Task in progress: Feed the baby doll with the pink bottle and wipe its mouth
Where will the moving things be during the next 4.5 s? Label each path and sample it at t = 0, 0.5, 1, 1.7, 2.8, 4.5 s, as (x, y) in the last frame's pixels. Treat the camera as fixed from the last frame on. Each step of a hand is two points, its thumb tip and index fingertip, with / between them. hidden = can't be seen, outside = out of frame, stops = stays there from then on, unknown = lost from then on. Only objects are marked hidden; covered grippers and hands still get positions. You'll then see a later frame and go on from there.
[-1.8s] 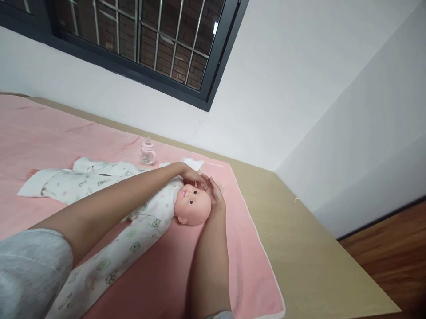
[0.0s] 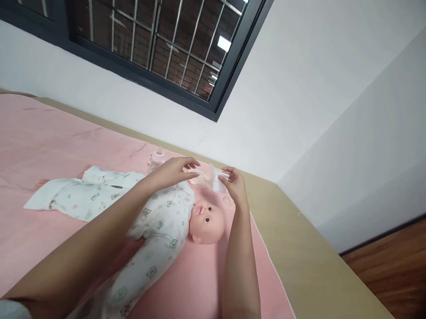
white wipe: (212, 177) (204, 186) (202, 184) (190, 184) (189, 216) (195, 209)
left hand: (200, 173)/(199, 167) (204, 185)/(197, 187) (212, 176)/(214, 176) (199, 177)/(189, 180) (192, 208)/(191, 208) (192, 202)/(199, 207)
right hand: (219, 176)/(221, 169) (213, 172)/(213, 163) (205, 175)/(210, 155) (241, 173)/(243, 167) (205, 192)/(206, 190) (206, 192)/(207, 191)

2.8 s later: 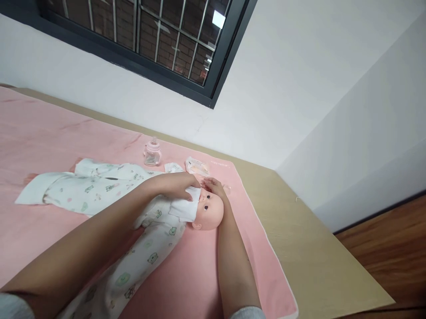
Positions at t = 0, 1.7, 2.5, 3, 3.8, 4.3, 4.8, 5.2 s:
white wipe: (187, 205) (193, 198) (198, 190) (193, 198) (197, 188) (198, 186) (201, 194) (201, 191)
left hand: (190, 197)/(189, 196) (190, 191)/(198, 196) (190, 186)/(200, 188) (189, 193)/(196, 195) (186, 185)/(195, 188) (189, 181)/(198, 186) (190, 192)/(196, 199) (190, 187)/(197, 194)

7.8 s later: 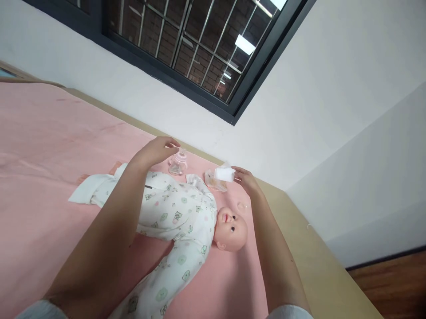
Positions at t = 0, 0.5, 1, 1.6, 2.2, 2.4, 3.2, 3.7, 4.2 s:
pink baby bottle: (178, 163) (178, 163) (178, 163) (178, 163) (179, 163) (179, 163) (200, 158) (224, 175) (227, 185)
clear bottle cap: (242, 207) (242, 207) (242, 207) (242, 205) (241, 205) (241, 206) (243, 207) (252, 184) (246, 180)
white wipe: (224, 174) (217, 180) (217, 180) (217, 180) (217, 180) (217, 180) (217, 180) (217, 180) hidden
left hand: (178, 149)/(179, 148) (177, 148)/(178, 147) (176, 147)/(176, 145) (193, 142)/(185, 121) (182, 167)/(176, 150) (185, 166)/(180, 154) (205, 163)/(197, 140) (224, 184)/(225, 157) (227, 194)/(233, 166)
right hand: (234, 172)/(231, 167) (227, 180)/(226, 176) (250, 194)/(249, 190) (241, 208)/(251, 201) (243, 208)/(251, 200) (242, 208)/(253, 199) (244, 207)/(255, 202) (261, 182)/(260, 180) (246, 184)/(252, 169)

